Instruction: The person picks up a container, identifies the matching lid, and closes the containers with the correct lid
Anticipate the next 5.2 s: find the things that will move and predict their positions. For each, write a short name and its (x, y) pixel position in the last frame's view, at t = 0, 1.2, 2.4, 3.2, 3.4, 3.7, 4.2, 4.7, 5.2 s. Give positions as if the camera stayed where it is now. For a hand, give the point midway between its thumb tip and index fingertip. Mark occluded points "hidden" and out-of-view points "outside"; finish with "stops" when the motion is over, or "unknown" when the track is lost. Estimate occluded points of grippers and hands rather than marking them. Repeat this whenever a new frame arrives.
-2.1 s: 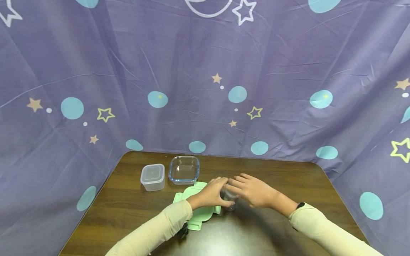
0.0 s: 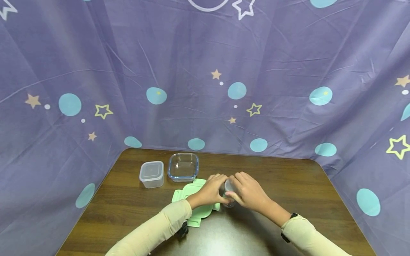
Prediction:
small clear round jar with lid: (229, 192) (231, 192) (231, 191) (230, 187) (230, 185) (224, 176) (204, 160) (185, 153) (170, 153)
left hand: (227, 192) (227, 193) (228, 191) (227, 188) (226, 185) (221, 177) (201, 160) (182, 152) (168, 153)
right hand: (223, 186) (223, 185) (223, 184) (222, 180) (224, 176) (224, 174) (219, 177) (216, 180) (215, 182)

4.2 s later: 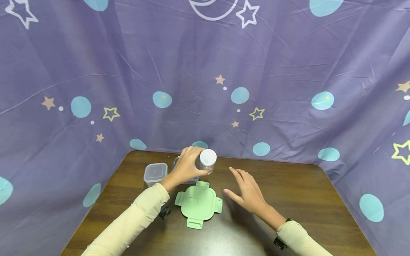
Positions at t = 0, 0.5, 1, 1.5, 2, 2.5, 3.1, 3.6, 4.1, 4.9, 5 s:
small clear round jar with lid: (207, 161) (189, 154) (175, 154) (172, 169) (169, 176) (168, 178) stops
left hand: (205, 161) (186, 154) (173, 154) (168, 168) (166, 176) stops
right hand: (222, 179) (219, 182) (218, 183) (217, 184) (213, 186) (210, 191) (208, 190) stops

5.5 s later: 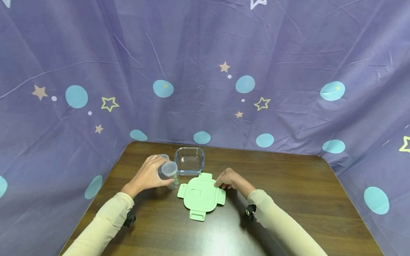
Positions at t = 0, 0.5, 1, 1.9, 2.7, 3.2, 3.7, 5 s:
green lid with four flaps: (201, 195) (201, 195) (201, 196) (203, 196) (209, 196) (215, 195) (225, 193) (236, 193)
left hand: (167, 173) (167, 172) (165, 172) (165, 172) (170, 166) (186, 158) (202, 162) (197, 160)
right hand: (211, 185) (210, 184) (210, 185) (213, 186) (221, 186) (226, 186) (236, 185) (248, 187)

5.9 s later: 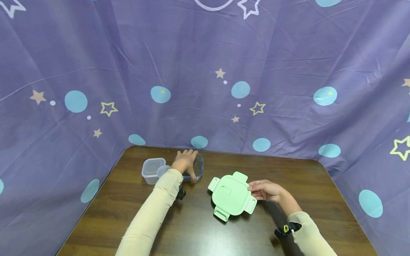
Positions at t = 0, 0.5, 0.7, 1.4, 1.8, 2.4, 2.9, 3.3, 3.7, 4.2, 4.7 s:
green lid with four flaps: (231, 196) (235, 190) (236, 190) (238, 188) (239, 185) (239, 183) (238, 182) (235, 182) (233, 182) (229, 185) (223, 186)
square glass container: (190, 167) (197, 173) (199, 175) (201, 176) (205, 179) (213, 184) (213, 184) (210, 184) (212, 185) (214, 188) (215, 191)
left hand: (192, 166) (199, 172) (199, 174) (196, 175) (201, 178) (209, 183) (205, 180) (200, 182) (202, 182) (207, 183) (207, 184)
right hand: (244, 189) (248, 186) (249, 185) (251, 183) (252, 181) (251, 177) (250, 176) (247, 175) (244, 174) (239, 174) (232, 174)

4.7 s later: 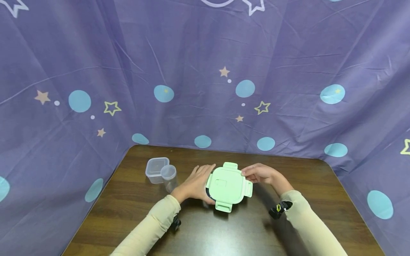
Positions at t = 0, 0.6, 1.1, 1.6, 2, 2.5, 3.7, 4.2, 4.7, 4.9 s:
right hand: (237, 174) (231, 172) (231, 172) (231, 172) (230, 173) (231, 173) (228, 173) (220, 174) (218, 187) (219, 190)

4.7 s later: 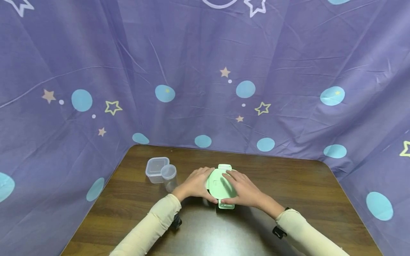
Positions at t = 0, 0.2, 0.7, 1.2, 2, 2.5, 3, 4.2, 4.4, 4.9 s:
square glass container: (222, 196) (222, 196) (223, 196) (223, 196) (232, 200) stops
left hand: (212, 185) (214, 184) (215, 184) (216, 186) (217, 188) (213, 193) (213, 188) (216, 196) (216, 195) (219, 196)
right hand: (218, 187) (219, 190) (221, 190) (226, 192) (232, 192) stops

